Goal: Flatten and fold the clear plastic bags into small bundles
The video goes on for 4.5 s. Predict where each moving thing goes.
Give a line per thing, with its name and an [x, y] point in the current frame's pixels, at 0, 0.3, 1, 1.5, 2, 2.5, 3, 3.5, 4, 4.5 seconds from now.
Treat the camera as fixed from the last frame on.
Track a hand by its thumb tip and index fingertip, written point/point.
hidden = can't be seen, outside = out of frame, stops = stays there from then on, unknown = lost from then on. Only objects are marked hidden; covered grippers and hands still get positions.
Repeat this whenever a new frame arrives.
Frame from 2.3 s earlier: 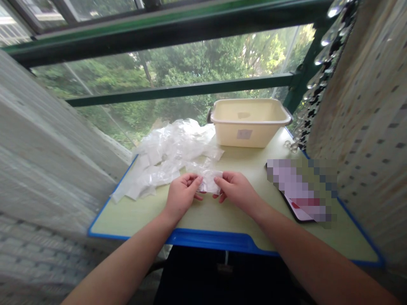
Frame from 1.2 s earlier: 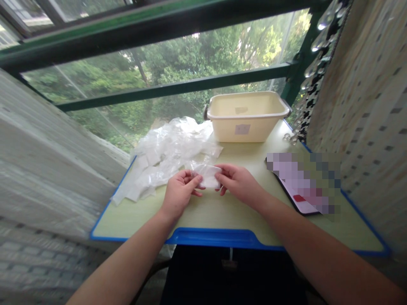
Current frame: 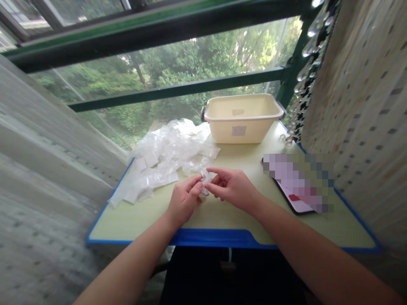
small folded clear plastic bag: [205, 180] [207, 181] [213, 191] [214, 188] [211, 189] [201, 200] [182, 224] [179, 270] [181, 271] [189, 254]
left hand: [202, 182]/[208, 179] [211, 190]/[213, 189] [211, 196]/[218, 187] [209, 189]/[208, 186] [206, 189]/[206, 182] [194, 208]/[200, 203] [168, 245]/[170, 239] [164, 282]/[171, 275] [167, 285]/[177, 270] [178, 277]/[190, 262]
right hand: [207, 186]/[204, 172] [213, 190]/[204, 173] [215, 185]/[214, 184] [215, 180]/[216, 178] [214, 182]/[214, 181] [208, 208]/[206, 214] [200, 258]/[192, 258] [199, 292]/[185, 294] [200, 282]/[189, 276] [210, 261]/[195, 257]

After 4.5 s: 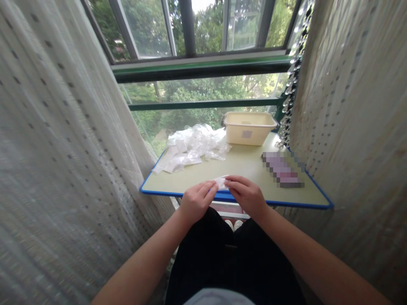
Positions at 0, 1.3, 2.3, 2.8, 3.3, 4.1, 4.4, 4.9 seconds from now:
small folded clear plastic bag: [221, 183] [223, 142] [224, 147] [223, 148] [224, 144] stops
left hand: [214, 194]/[221, 187] [224, 143]/[224, 144] [224, 147]/[223, 147] [223, 144]/[220, 144] [225, 144]/[222, 145] [226, 145]/[224, 146] stops
right hand: [232, 187]/[224, 184] [223, 148]/[224, 148] [229, 148]/[230, 146] [228, 148]/[230, 148] [225, 150]/[225, 155] [229, 145]/[231, 146] stops

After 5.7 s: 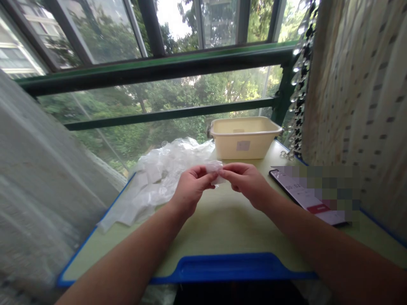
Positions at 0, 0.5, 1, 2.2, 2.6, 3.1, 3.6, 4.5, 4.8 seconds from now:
small folded clear plastic bag: [215, 171] [216, 173] [214, 171] [214, 176] [217, 180] [217, 178] stops
right hand: [221, 171]/[217, 173] [223, 169]/[223, 174] [218, 175]/[218, 177] [217, 183]/[219, 188] [220, 173]/[224, 177] [222, 173]/[223, 175] stops

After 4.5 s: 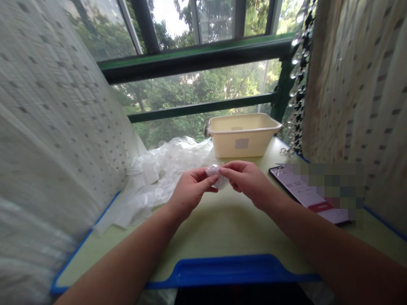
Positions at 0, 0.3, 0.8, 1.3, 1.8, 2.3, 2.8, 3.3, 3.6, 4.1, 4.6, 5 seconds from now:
small folded clear plastic bag: [218, 177] [216, 176] [214, 175] [214, 175] [215, 174] [216, 180] [213, 185] [218, 183] [216, 186] [215, 179] [215, 185] [214, 187]
left hand: [221, 176]/[223, 173] [221, 175]/[224, 172] [217, 172]/[219, 167] [218, 181]/[216, 160] [214, 179]/[215, 170] [215, 182]/[215, 188] [216, 187]/[214, 195] [216, 188]/[217, 192] [213, 185]/[211, 195] [211, 179]/[210, 189] [211, 183]/[211, 193] [211, 184]/[209, 196]
right hand: [221, 169]/[220, 173] [220, 170]/[219, 175] [216, 174]/[215, 176] [217, 182]/[216, 185] [221, 176]/[217, 177] [221, 180]/[217, 181] [217, 190]/[214, 192] [218, 186]/[221, 190] [219, 185]/[222, 193] [218, 187]/[213, 173] [217, 194]/[228, 196] [216, 189]/[221, 195]

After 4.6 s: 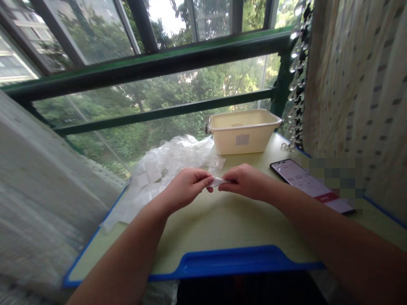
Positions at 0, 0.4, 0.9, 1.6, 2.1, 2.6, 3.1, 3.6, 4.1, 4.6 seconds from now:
left hand: [213, 179]/[214, 189] [214, 180]/[212, 192] [211, 180]/[207, 193] [210, 180]/[208, 191] [207, 174]/[205, 186] [211, 176]/[211, 184] [212, 170]/[212, 178] [216, 177]/[217, 184] [214, 175]/[217, 180] [218, 182]/[219, 189]
right hand: [219, 190]/[230, 192] [218, 185]/[223, 190] [219, 184]/[222, 191] [220, 183]/[214, 173] [221, 171]/[220, 165] [221, 181]/[221, 187] [224, 179]/[222, 184] [222, 187]/[218, 187] [216, 183]/[218, 180] [216, 184]/[223, 179]

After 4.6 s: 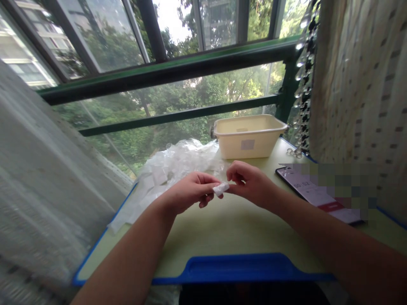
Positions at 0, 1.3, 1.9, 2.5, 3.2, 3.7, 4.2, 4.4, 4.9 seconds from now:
small folded clear plastic bag: [221, 188] [225, 179] [228, 183] [225, 179] [228, 180] [231, 183] [227, 177] [231, 186] [227, 192]
left hand: [225, 187]/[225, 194] [224, 183]/[225, 184] [228, 183]/[225, 190] [224, 180]/[223, 185] [225, 182]/[225, 185] [232, 190]/[232, 192] [229, 180]/[226, 184] [232, 194]/[231, 169] [230, 194]/[230, 202]
right hand: [223, 189]/[230, 184] [228, 185]/[231, 189] [228, 182]/[230, 194] [231, 179]/[229, 174] [229, 187]/[227, 185] [232, 190]/[232, 190] [230, 182]/[233, 190] [235, 189]/[239, 195] [231, 194]/[237, 199]

